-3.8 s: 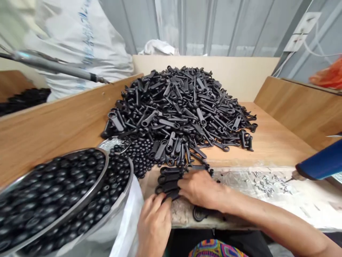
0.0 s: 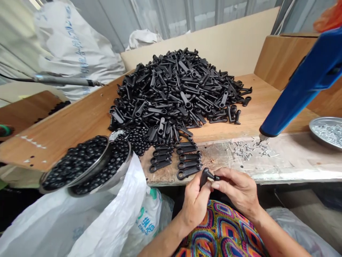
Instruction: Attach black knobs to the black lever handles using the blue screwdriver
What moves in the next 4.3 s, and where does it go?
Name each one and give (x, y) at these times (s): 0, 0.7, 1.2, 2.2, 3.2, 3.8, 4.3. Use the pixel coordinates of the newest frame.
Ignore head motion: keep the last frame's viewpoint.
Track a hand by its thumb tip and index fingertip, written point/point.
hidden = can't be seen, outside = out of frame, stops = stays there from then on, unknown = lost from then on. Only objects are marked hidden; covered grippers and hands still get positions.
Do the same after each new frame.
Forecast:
black lever handle: (205, 178) (197, 177) (193, 179) (170, 172) (167, 169) hidden hidden
small black knob: (217, 178) (208, 178) hidden hidden hidden hidden hidden
row of black lever handles: (161, 158) (161, 158) (161, 158) (161, 158) (165, 156) (168, 158) (170, 158)
row of black lever handles: (189, 161) (189, 161) (189, 161) (189, 161) (184, 161) (191, 162) (200, 160)
left hand: (210, 183)/(213, 180) (197, 181)/(198, 169) (193, 186)/(191, 171) (167, 176)/(171, 169) (174, 180)/(162, 154) (174, 167)/(167, 149) (183, 172)/(174, 150)
right hand: (214, 184)/(213, 180) (205, 183)/(203, 178) (201, 185)/(196, 176) (201, 174)/(199, 165) (187, 163)/(180, 151) (166, 153)/(175, 140) (180, 157)/(189, 145)

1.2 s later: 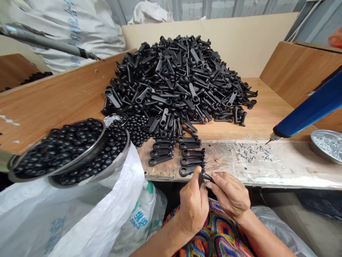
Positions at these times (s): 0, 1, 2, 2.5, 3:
black lever handle: (202, 177) (174, 168) (169, 164) hidden hidden
row of black lever handles: (162, 152) (162, 152) (166, 150) (168, 152) (171, 152)
row of black lever handles: (192, 157) (192, 157) (188, 157) (194, 159) (202, 158)
left hand: (200, 185)/(199, 168) (172, 171)/(175, 165) (175, 176)/(164, 148) (176, 162)/(169, 142) (185, 168)/(176, 144)
right hand: (211, 184)/(210, 175) (214, 173)/(210, 164) (193, 159)/(186, 146) (170, 147)/(179, 134) (183, 153)/(192, 140)

